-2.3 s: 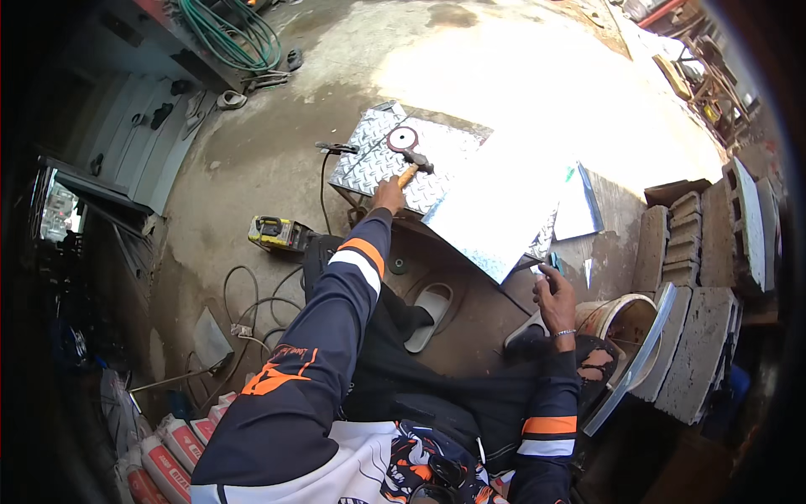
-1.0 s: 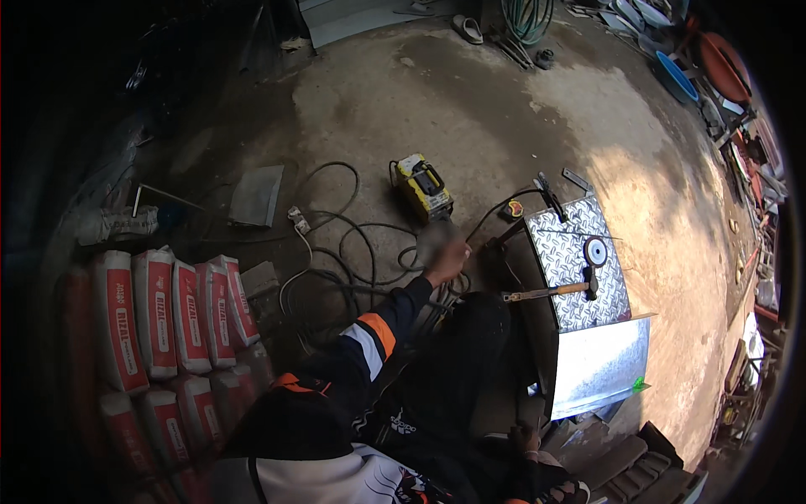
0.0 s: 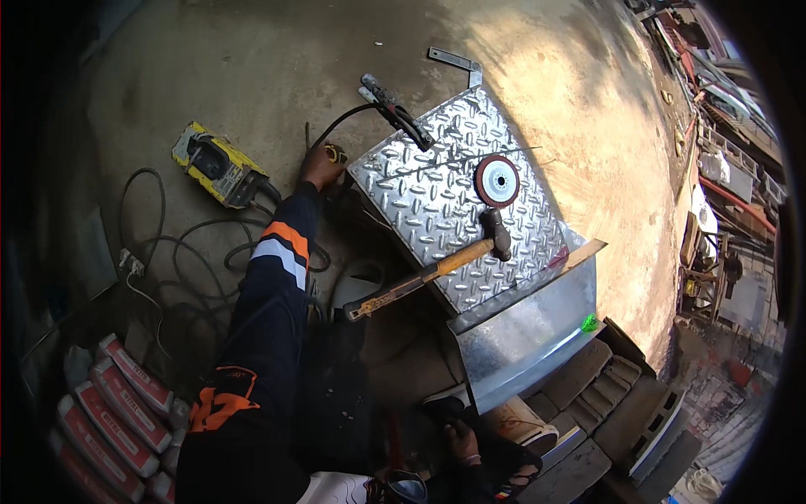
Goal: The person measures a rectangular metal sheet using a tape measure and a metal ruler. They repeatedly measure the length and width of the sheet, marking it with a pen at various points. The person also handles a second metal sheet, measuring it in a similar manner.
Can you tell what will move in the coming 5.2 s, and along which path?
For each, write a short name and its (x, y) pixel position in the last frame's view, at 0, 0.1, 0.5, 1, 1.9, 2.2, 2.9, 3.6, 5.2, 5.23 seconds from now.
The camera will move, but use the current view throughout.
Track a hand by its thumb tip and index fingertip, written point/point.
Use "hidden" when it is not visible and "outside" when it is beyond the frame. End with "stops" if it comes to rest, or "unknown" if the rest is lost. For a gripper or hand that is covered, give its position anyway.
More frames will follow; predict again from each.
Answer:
yellow and black tape measure: (334, 155) (324, 165) (290, 246) (495, 501) (565, 442) (567, 460) (596, 460) (588, 455) (488, 465) (479, 464)
galvanized sheet with folded, tapered sides: (569, 327) (569, 327) (569, 327) (569, 327) (569, 327) (569, 327) (569, 327) (578, 332) outside outside
galvanized sheet with narrow folded edge: (529, 331) (529, 331) (529, 331) (529, 331) (541, 326) (543, 314) (564, 316) stops
left hand: (343, 162)/(332, 139) (330, 164)/(321, 147) (279, 232)/(300, 236) outside/(513, 485) (503, 359)/(513, 344) (523, 345)/(533, 325) (526, 339)/(538, 321) (536, 349)/(529, 344) outside outside
right hand: (446, 426)/(447, 420) (447, 423)/(448, 416) (459, 428)/(464, 414) outside (583, 441)/(577, 429) (581, 460)/(578, 443) (587, 460)/(581, 437) (583, 451)/(578, 432) (530, 477)/(510, 460) (525, 477)/(506, 459)

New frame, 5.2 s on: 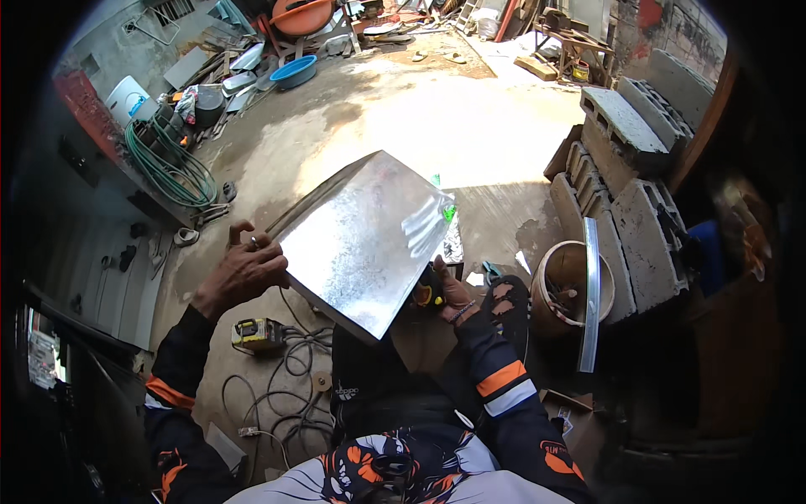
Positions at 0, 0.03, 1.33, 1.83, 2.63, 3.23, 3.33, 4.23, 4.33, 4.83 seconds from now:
yellow and black tape measure: (426, 292) (418, 298) (443, 351) (512, 320) (498, 297) (443, 306) (418, 322) (416, 344) (416, 340) (405, 359)
galvanized sheet with folded, tapered sides: (363, 242) (355, 249) (410, 275) (417, 256) (426, 251) (421, 249) stops
left hand: (287, 289)/(278, 275) (284, 292)/(274, 280) (377, 306)/(355, 312) (369, 244)/(353, 252) (364, 232)/(365, 232) (329, 264)/(338, 262) (366, 301)/(379, 293) (410, 355)/(411, 329) (406, 352)/(405, 329) (405, 357)/(407, 343)
right hand: (439, 259)/(412, 270) (430, 263)/(408, 273) (439, 328)/(436, 329) (525, 316)/(518, 284) (514, 282)/(500, 267) (436, 315)/(441, 279) (412, 339)/(413, 286) (406, 343)/(405, 320) (402, 351)/(405, 317) (395, 386)/(393, 323)

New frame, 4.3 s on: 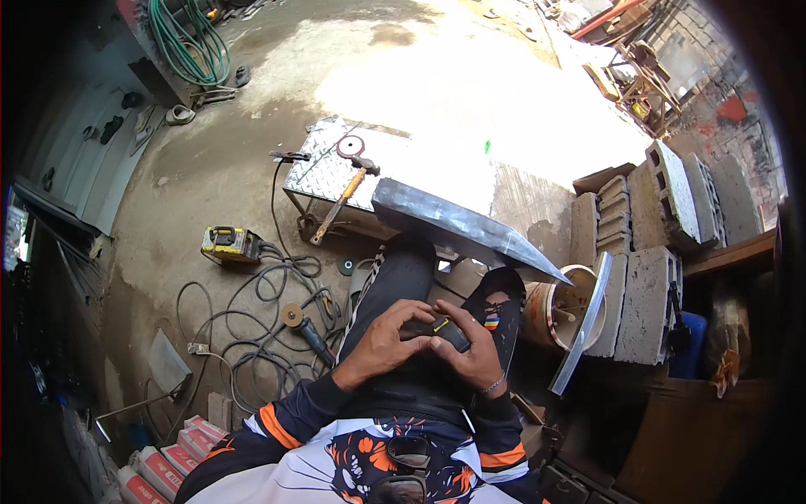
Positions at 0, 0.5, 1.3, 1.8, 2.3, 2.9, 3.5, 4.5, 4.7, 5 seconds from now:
yellow and black tape measure: (447, 334) (428, 349) (435, 332) (444, 349) (576, 295) (580, 250) (572, 253) stops
left hand: (431, 342)/(435, 315) (428, 347)/(429, 328) (428, 336)/(417, 301) (422, 340)/(419, 332) (362, 195)/(359, 188) (389, 163)/(383, 166) (386, 166)/(383, 168) (377, 163)/(378, 165) stops
right hand: (434, 345)/(442, 304) (409, 375)/(431, 310) (415, 365)/(444, 307) (442, 353)/(438, 324) (565, 297)/(564, 277) (577, 246)/(575, 243) (568, 246)/(566, 244) (564, 244)/(560, 239) stops

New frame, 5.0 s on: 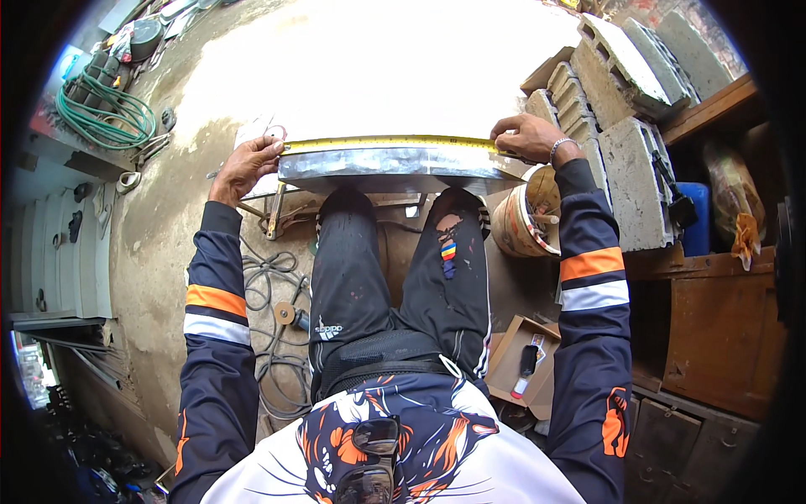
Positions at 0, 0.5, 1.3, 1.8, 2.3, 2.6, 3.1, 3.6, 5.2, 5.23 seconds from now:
yellow and black tape measure: (506, 147) (507, 146) (508, 143) (512, 144) (507, 139) (510, 137) (516, 152) (506, 149) (579, 183) (579, 184)
left hand: (280, 143)/(284, 143) (281, 142)/(285, 143) (282, 142)/(286, 141) (284, 139)/(288, 140) (283, 136)/(287, 138) (280, 129)/(283, 133) (280, 137)/(282, 136) (288, 137)/(290, 138) (432, 150)/(429, 151) (432, 150)/(429, 151)
right hand: (499, 142)/(497, 138) (501, 142)/(500, 137) (502, 140)/(500, 138) (505, 141)/(502, 136) (503, 139)/(501, 135) (508, 133)/(509, 130) (513, 146)/(514, 143) (503, 145)/(505, 143) (574, 182)/(569, 178) (573, 182)/(569, 178)

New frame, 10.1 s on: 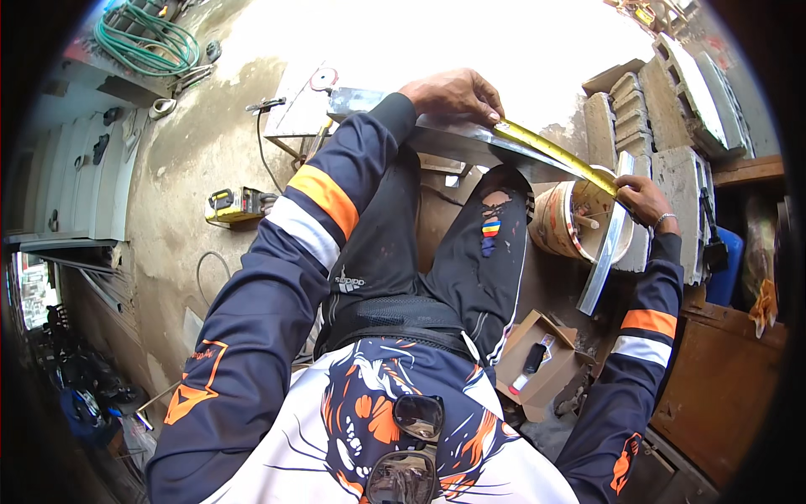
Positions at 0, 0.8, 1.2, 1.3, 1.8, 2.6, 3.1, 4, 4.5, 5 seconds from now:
yellow and black tape measure: (626, 197) (625, 193) (625, 194) (625, 194) (626, 196) (625, 192) (637, 186) (518, 101) (515, 110) (541, 124)
left hand: (496, 120)/(497, 118) (498, 120)/(496, 116) (492, 119)/(485, 115) (490, 118)/(483, 115) (487, 117)/(480, 115) (486, 118)/(480, 115) (464, 95)/(464, 89) (341, 82)/(346, 84) (339, 87)/(343, 89) (334, 87)/(338, 88)
right hand: (622, 191)/(617, 188) (621, 190)/(617, 186) (618, 190)/(613, 183) (619, 191)/(614, 184) (618, 191)/(613, 185) (617, 188)/(613, 189) (631, 183)/(625, 180) (512, 96)/(516, 102) (513, 106)/(512, 109) (537, 122)/(533, 121)

